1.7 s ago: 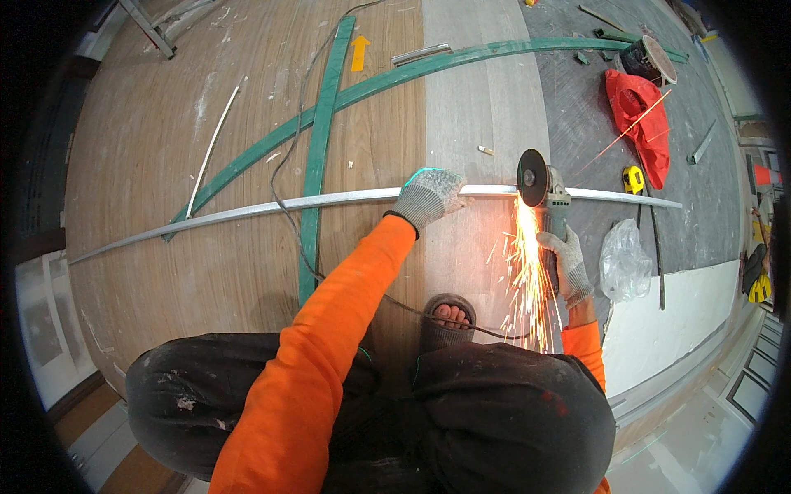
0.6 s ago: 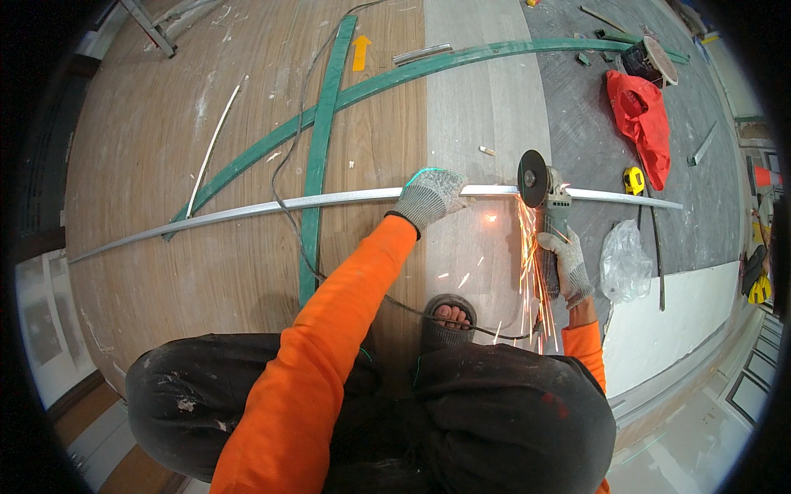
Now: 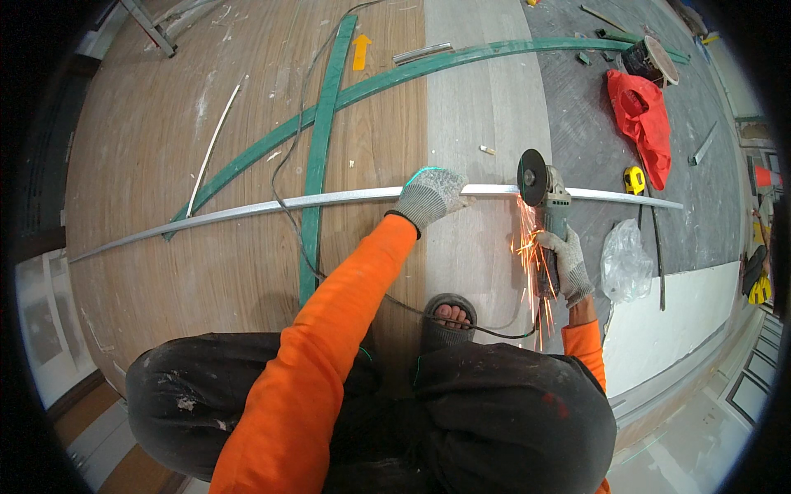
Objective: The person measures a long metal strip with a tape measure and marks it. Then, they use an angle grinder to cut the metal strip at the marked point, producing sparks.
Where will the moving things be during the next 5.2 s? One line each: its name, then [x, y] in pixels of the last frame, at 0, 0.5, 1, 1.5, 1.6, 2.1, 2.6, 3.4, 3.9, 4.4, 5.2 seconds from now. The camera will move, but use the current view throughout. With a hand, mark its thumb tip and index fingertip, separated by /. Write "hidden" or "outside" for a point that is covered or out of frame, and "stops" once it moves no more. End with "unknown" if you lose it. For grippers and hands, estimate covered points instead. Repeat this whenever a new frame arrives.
left hand: [470, 204]/[453, 194] [469, 204]/[452, 194] [468, 202]/[455, 170] [464, 196]/[453, 168] [466, 191]/[450, 168] [470, 189]/[444, 180] [475, 189]/[445, 181] [475, 188]/[448, 179] stops

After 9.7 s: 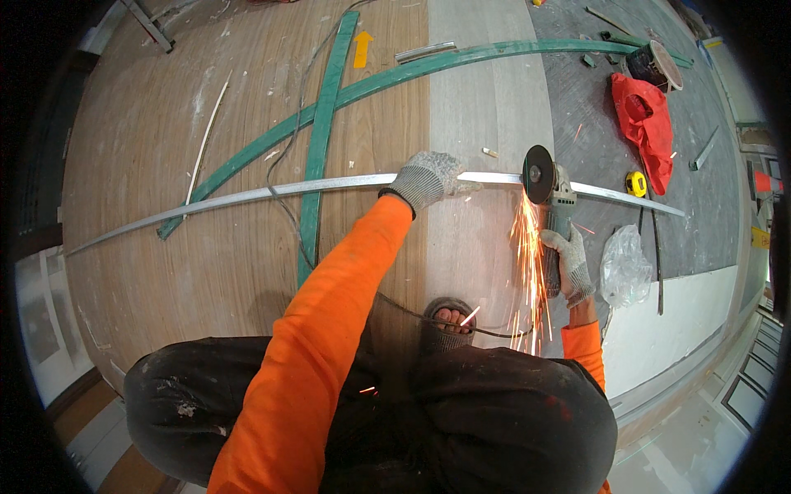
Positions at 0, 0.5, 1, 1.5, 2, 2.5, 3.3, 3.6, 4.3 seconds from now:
left hand: [479, 190]/[449, 180] [479, 189]/[450, 176] [478, 185]/[448, 174] [487, 189]/[450, 190] [477, 209]/[449, 190] [466, 207]/[445, 186] stops

